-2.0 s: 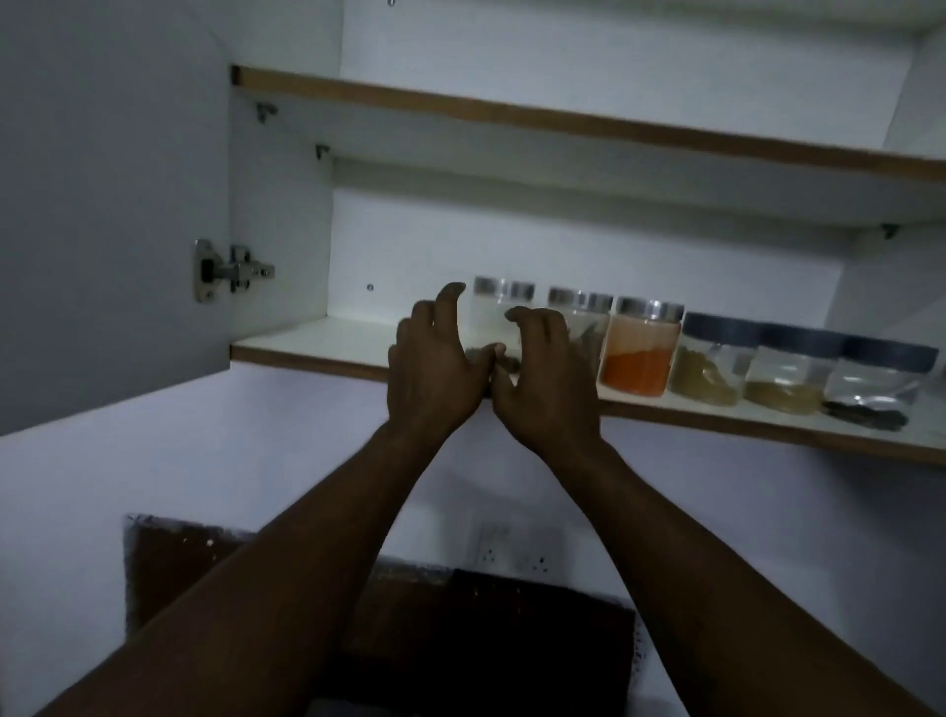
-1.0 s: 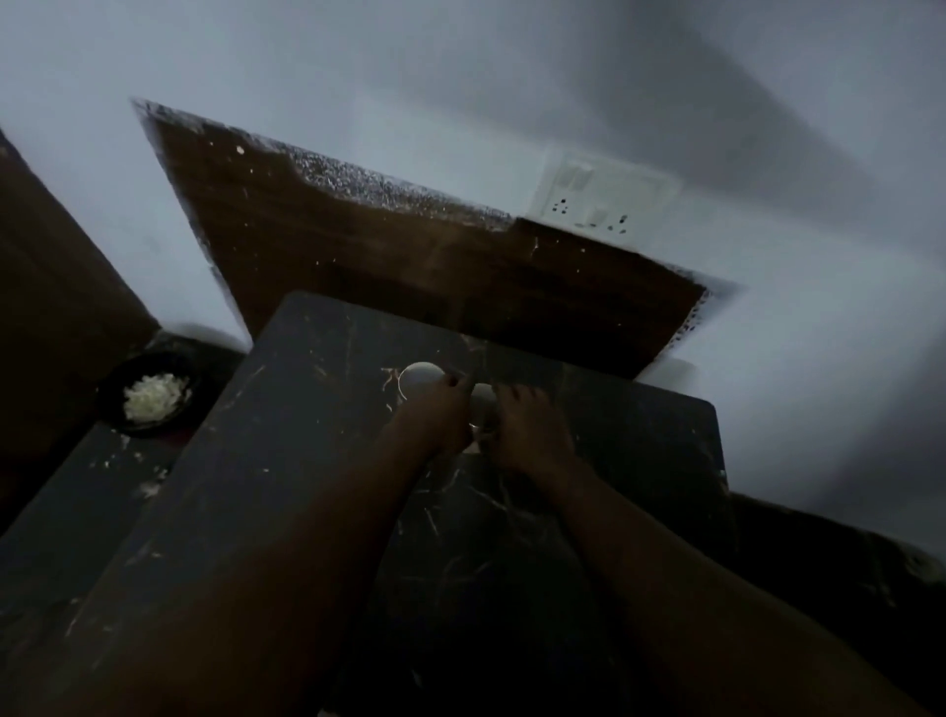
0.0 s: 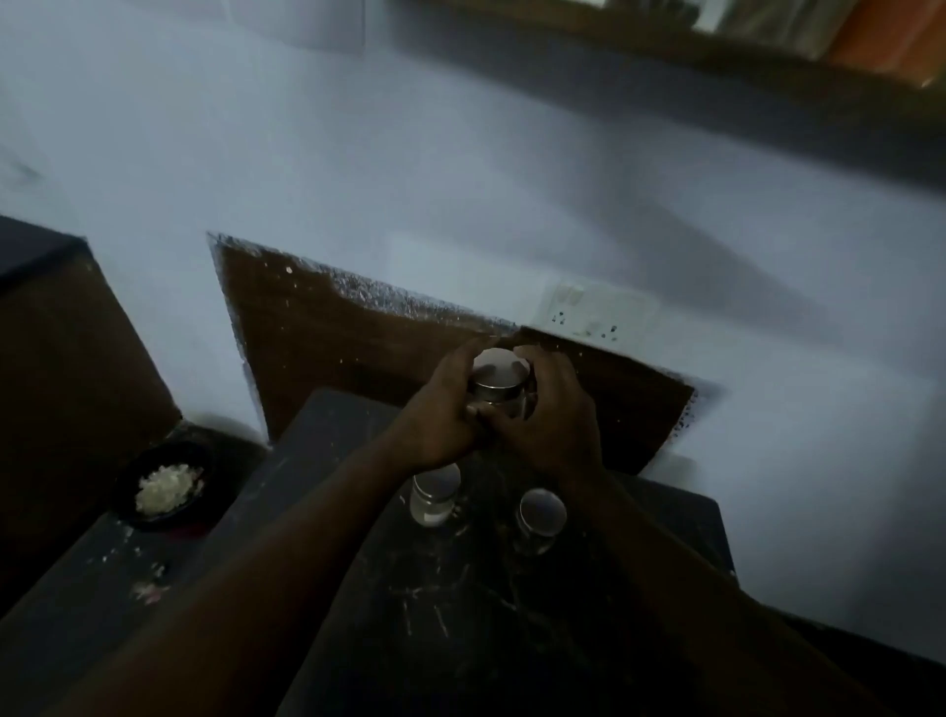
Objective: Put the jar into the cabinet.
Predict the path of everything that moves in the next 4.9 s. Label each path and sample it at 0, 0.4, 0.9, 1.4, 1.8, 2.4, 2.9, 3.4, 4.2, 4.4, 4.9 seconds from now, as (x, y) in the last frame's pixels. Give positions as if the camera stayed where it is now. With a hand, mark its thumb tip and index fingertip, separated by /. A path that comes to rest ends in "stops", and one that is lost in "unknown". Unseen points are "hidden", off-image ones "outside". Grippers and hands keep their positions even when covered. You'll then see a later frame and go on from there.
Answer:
steel-lidded jar of black spice: (540, 522) (540, 522) (540, 522) (540, 522) (540, 522) (540, 522) (540, 522) (542, 514) (542, 353) (524, 226) outside
steel-lidded jar of cinnamon sticks: (500, 389) (476, 245) outside outside outside outside stops
left hand: (501, 433)/(492, 344) (473, 258)/(433, 170) outside outside outside (606, 220)/(600, 189) (543, 528)/(539, 480) (545, 539)/(530, 471) (535, 354)/(534, 292) (528, 218)/(525, 121) outside
right hand: (472, 404)/(516, 352) (470, 263)/(527, 165) outside outside outside (600, 245)/(614, 194) (550, 541)/(569, 494) (525, 549)/(549, 484) (539, 343)/(564, 302) (534, 186)/(576, 146) outside

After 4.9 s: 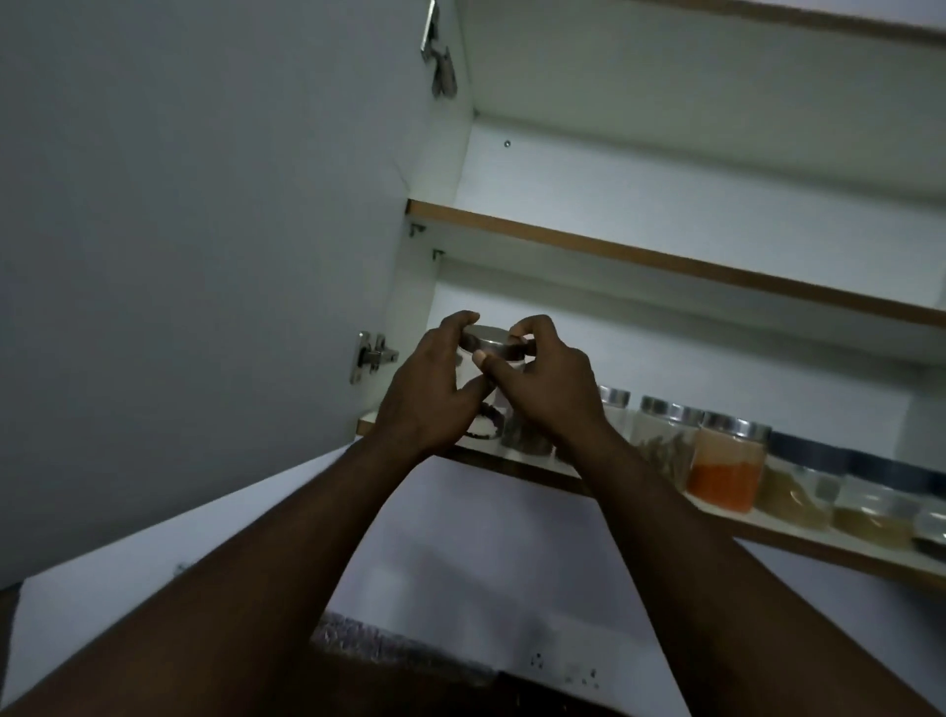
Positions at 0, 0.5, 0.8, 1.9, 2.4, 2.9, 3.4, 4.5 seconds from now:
steel-lidded jar of green seeds: outside outside outside outside outside outside outside (470, 393)
left hand: (493, 371)/(476, 312) (479, 431)/(463, 346) (472, 432)/(468, 408) (482, 658)/(475, 647) outside outside outside (508, 372)/(450, 335)
right hand: (482, 351)/(513, 338) (473, 393)/(504, 340) (505, 439)/(518, 412) (504, 663)/(507, 647) outside outside outside (460, 421)/(495, 351)

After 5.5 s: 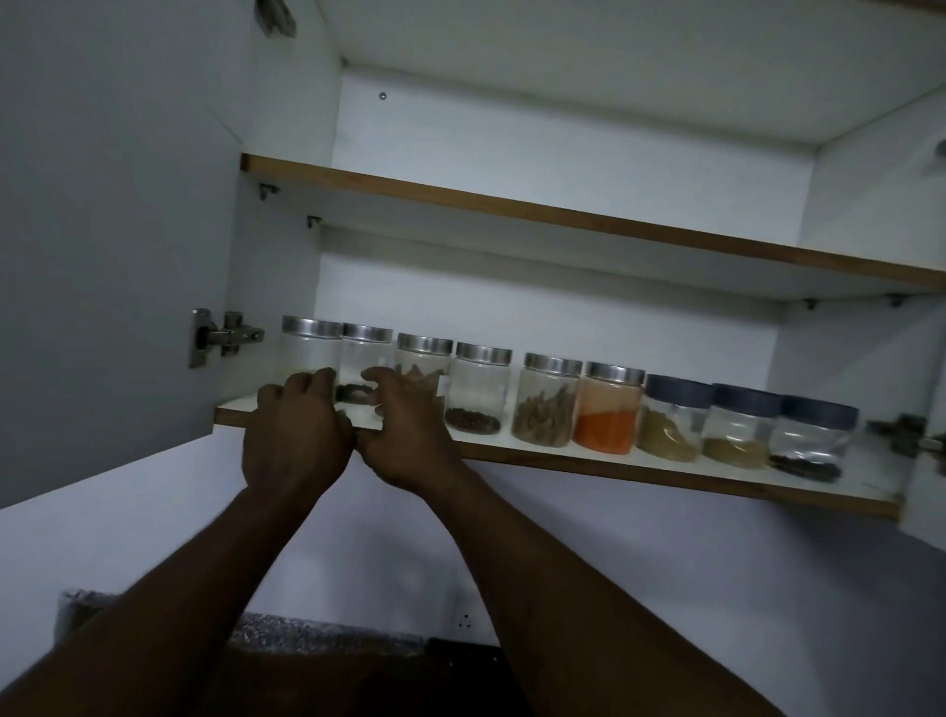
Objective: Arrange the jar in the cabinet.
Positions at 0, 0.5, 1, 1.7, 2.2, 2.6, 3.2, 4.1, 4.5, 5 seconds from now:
grey-lidded jar of coriander powder: (741, 426) (741, 426) (741, 426) (741, 426) (741, 426) (741, 426) (703, 403) (736, 414) (716, 408) (706, 405)
grey-lidded jar of black pepper: (811, 439) (811, 439) (837, 444) (792, 431) (769, 419) (767, 414) (788, 412) stops
left hand: (338, 421)/(327, 384) (640, 425)/(636, 410) (835, 477)/(823, 425) (786, 462)/(769, 399) (777, 457)/(749, 409) (767, 452)/(746, 432) (756, 403)/(732, 360) (751, 444)/(698, 389) (725, 418)/(668, 388) (723, 425)/(661, 387)
right hand: (352, 433)/(365, 375) (641, 437)/(632, 417) (840, 468)/(858, 419) (787, 440)/(803, 396) (756, 439)/(770, 378) (751, 432)/(770, 374) (723, 435)/(730, 387) (734, 442)/(752, 402) (748, 433)/(747, 399) (732, 427)/(741, 391)

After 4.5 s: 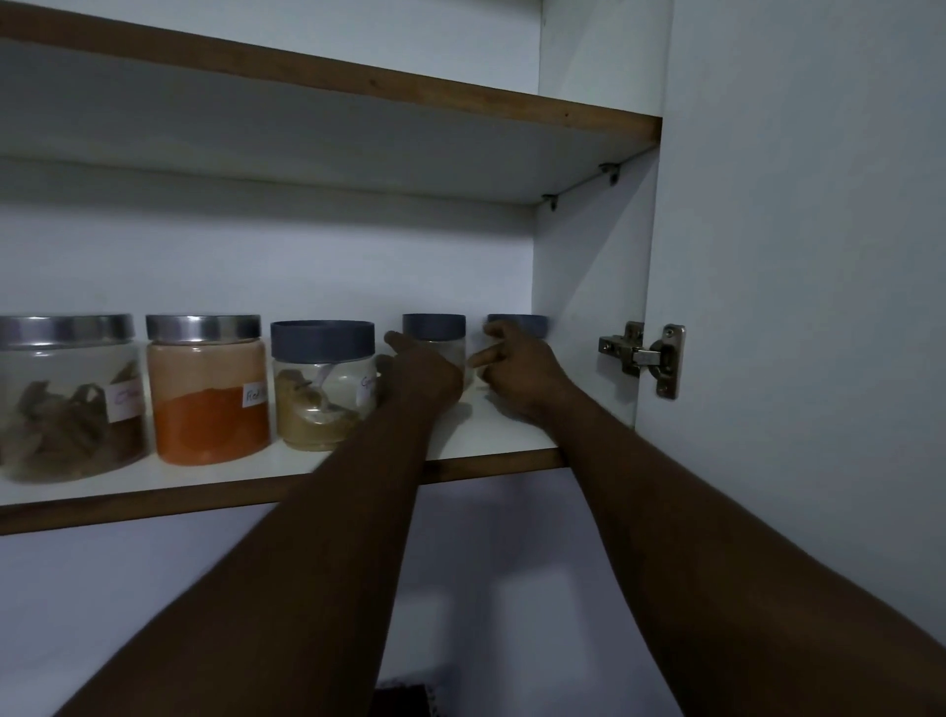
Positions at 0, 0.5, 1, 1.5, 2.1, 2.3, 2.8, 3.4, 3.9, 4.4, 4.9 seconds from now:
grey-lidded jar of coriander powder: (435, 352) (426, 349) (440, 354) (449, 353) (457, 352) (459, 354) (455, 353) (457, 353) (451, 342) stops
left hand: (453, 363)/(386, 336) (457, 371)/(381, 336) (461, 375)/(408, 358) (454, 394)/(426, 378) (453, 387)/(419, 358) (451, 388)/(424, 362) (451, 392)/(420, 347) (452, 398)/(424, 352) (456, 387)/(456, 377) (302, 421)/(282, 371) (327, 402)/(279, 350)
right hand: (484, 377)/(486, 333) (467, 372)/(481, 324) (478, 384)/(478, 342) (480, 375)/(479, 349) (511, 364)/(512, 365) (528, 367)/(541, 359) (524, 370)/(530, 368) (521, 368)/(528, 367) (463, 380)/(466, 367) (354, 421)/(337, 378) (363, 407)/(385, 361)

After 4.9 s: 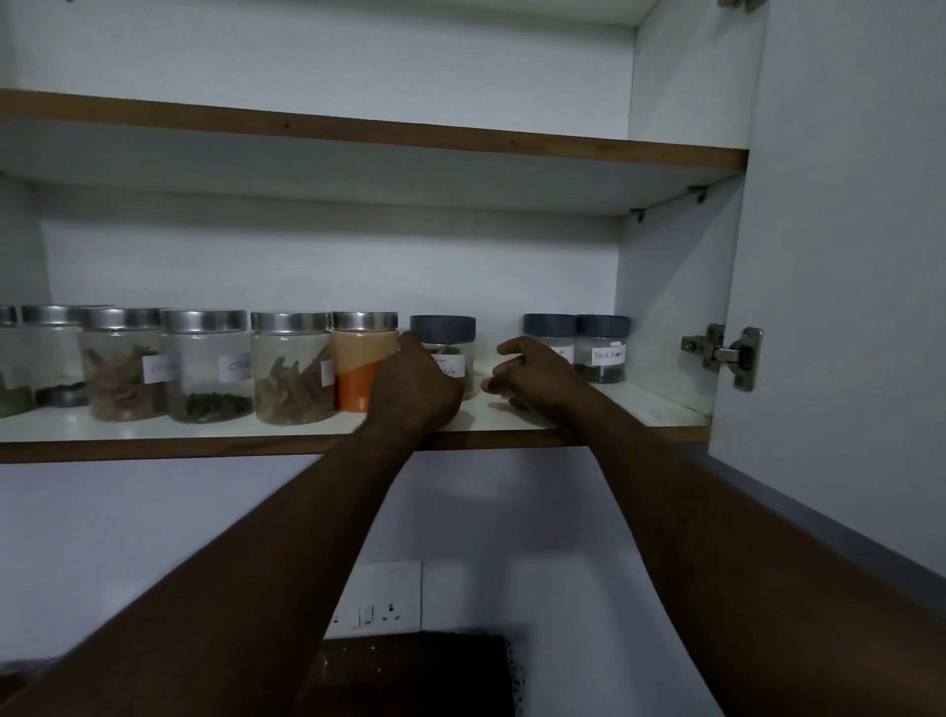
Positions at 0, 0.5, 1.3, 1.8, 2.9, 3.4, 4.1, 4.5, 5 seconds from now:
steel-lidded jar of cinnamon bark: (293, 368) (293, 368) (293, 368) (293, 368) (293, 368) (293, 368) (293, 368) (288, 361) (322, 365)
steel-lidded jar of red chilli powder: (362, 361) (362, 361) (362, 361) (362, 361) (392, 348) (419, 357) stops
grey-lidded jar of garam masala: (443, 358) (462, 357) (474, 357) (479, 361) (482, 361) (486, 360) stops
left hand: (459, 379)/(422, 339) (457, 372)/(446, 308) (473, 370)/(436, 301) (468, 375)/(442, 304) (422, 359)/(384, 306) (436, 353)/(391, 314) (438, 360)/(379, 310) (285, 368)/(250, 350) (306, 389)/(270, 360)
right hand: (482, 385)/(496, 350) (475, 371)/(478, 311) (473, 381)/(504, 304) (476, 354)/(508, 307) (476, 353)/(503, 304) (484, 352)/(509, 303) (482, 350)/(516, 302) (373, 367)/(391, 334) (353, 361)/(358, 330)

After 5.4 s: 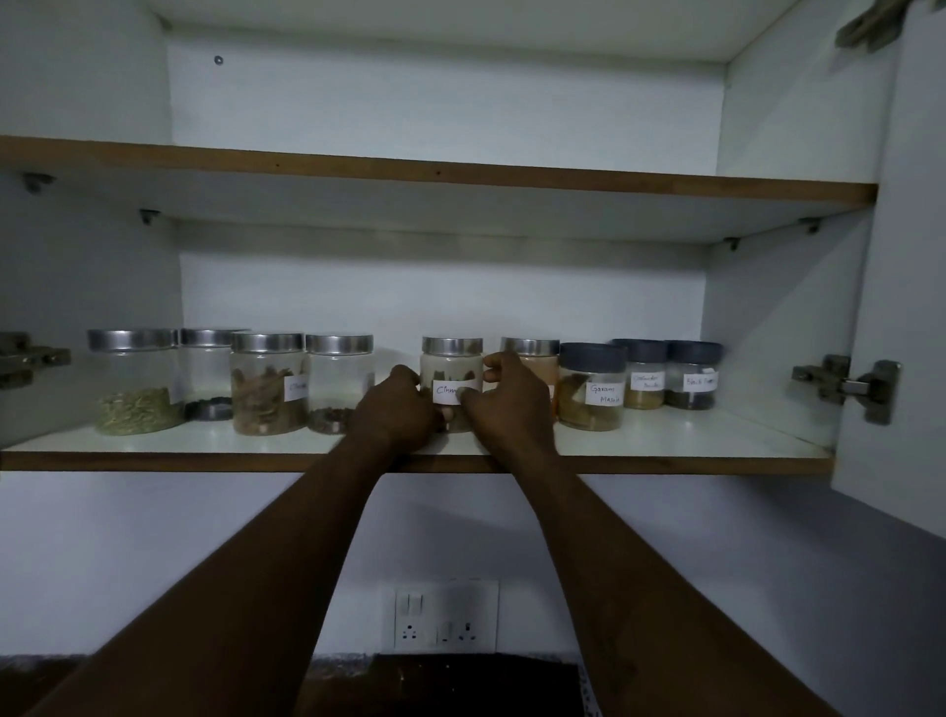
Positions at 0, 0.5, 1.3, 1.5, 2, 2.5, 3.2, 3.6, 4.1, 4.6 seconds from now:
steel-lidded jar of cinnamon sticks: (269, 383) (269, 383) (269, 383) (269, 383) (265, 380) (267, 378) (265, 380) (262, 379) (249, 373) (249, 373)
steel-lidded jar of cloves: (340, 383) (340, 383) (356, 378) (362, 377) stops
left hand: (450, 413)/(420, 388) (424, 406)/(404, 382) (371, 419)/(339, 391) (374, 418)/(341, 381) (255, 389)/(211, 373) (274, 397)/(237, 379) (276, 411)/(249, 386) (272, 413)/(252, 388) (186, 395)/(181, 380) (201, 387)/(189, 384)
right hand: (463, 388)/(484, 361) (465, 391)/(485, 369) (370, 411)/(389, 373) (382, 401)/(385, 377) (317, 417)/(330, 387) (295, 418)/(303, 368) (288, 415)/(313, 352) (287, 407)/(312, 365) (218, 428)/(215, 401) (216, 397)/(261, 367)

